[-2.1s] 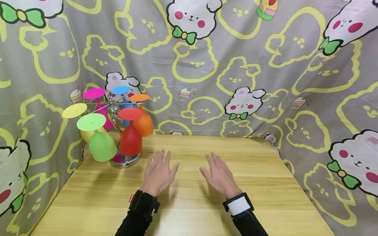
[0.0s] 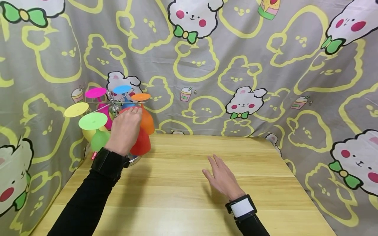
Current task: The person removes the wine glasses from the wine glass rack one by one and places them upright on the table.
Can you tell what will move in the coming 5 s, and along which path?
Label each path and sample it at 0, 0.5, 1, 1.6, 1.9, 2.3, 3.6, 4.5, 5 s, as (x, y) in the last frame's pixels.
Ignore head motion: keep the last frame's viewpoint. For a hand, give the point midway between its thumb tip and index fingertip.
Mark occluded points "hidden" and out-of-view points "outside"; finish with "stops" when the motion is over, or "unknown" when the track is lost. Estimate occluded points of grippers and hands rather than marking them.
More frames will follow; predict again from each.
red plastic wine glass: (138, 136) (139, 134) (140, 136) (132, 137) (128, 132) (136, 127) (177, 161) (187, 162) (195, 162)
left hand: (143, 115) (142, 111) (143, 115) (132, 110) (133, 105) (141, 103) (160, 140) (182, 168) (192, 171)

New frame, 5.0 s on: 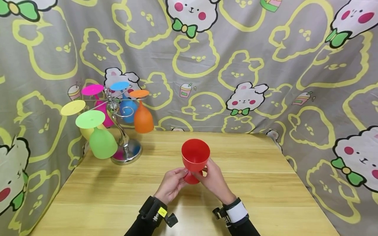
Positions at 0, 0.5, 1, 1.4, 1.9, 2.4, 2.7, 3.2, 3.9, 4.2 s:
red plastic wine glass: (195, 160) (194, 158) (198, 156) (220, 150) (252, 145) (265, 151) (272, 152) (273, 156) stops
left hand: (192, 169) (193, 169) (194, 169) (188, 167) (180, 166) (180, 169) (180, 169) (180, 169) (179, 168) (177, 166)
right hand: (197, 165) (196, 167) (200, 165) (220, 158) (250, 154) (265, 160) (270, 163) (271, 166) (272, 165) (275, 169)

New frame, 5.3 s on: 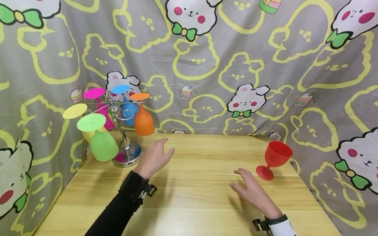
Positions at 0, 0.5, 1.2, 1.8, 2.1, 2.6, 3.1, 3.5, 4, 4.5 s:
orange plastic wine glass: (144, 119) (144, 119) (145, 120) (151, 120) (151, 122) (144, 122) (141, 121) (143, 120) (157, 114) (189, 109)
left hand: (175, 144) (167, 105) (148, 98) (153, 97) (154, 100) (142, 99) (139, 96) (144, 95) (160, 93) (170, 96)

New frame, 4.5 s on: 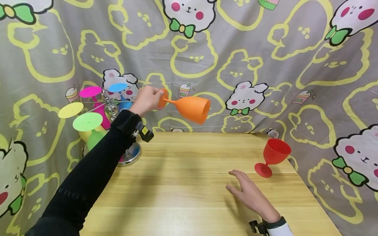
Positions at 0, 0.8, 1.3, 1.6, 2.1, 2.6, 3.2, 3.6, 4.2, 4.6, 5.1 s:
orange plastic wine glass: (188, 108) (187, 123) (197, 147) (201, 155) (206, 160) (209, 160) (241, 158) (268, 164) (287, 174) stops
left hand: (168, 94) (184, 137) (193, 159) (197, 166) (201, 170) (203, 171) (195, 163) (185, 161) (183, 161) (182, 160) unknown
right hand: (231, 180) (223, 174) (213, 167) (206, 169) (206, 170) (210, 169) (237, 168) (264, 173) (284, 183) stops

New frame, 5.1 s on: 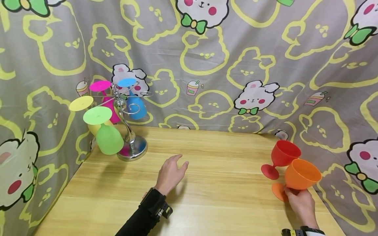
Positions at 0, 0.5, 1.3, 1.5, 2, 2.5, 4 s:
green plastic wine glass: (108, 134) (108, 134) (108, 134) (108, 134) (108, 134) (109, 135) (125, 127)
right hand: (294, 188) (293, 193) (247, 181) stops

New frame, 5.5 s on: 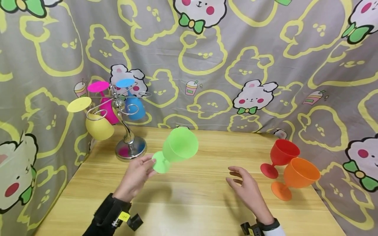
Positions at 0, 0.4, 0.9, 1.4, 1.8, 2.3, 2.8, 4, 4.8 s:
green plastic wine glass: (177, 148) (181, 157) (200, 168) (200, 167) (201, 167) (206, 164) (223, 156) (254, 159) (260, 153)
left hand: (160, 159) (176, 172) (196, 183) (197, 182) (197, 182) (199, 182) (191, 178) (181, 175) (182, 175)
right hand: (231, 174) (219, 170) (201, 177) (203, 177) (203, 177) (206, 173) (221, 166) (252, 170) (258, 163)

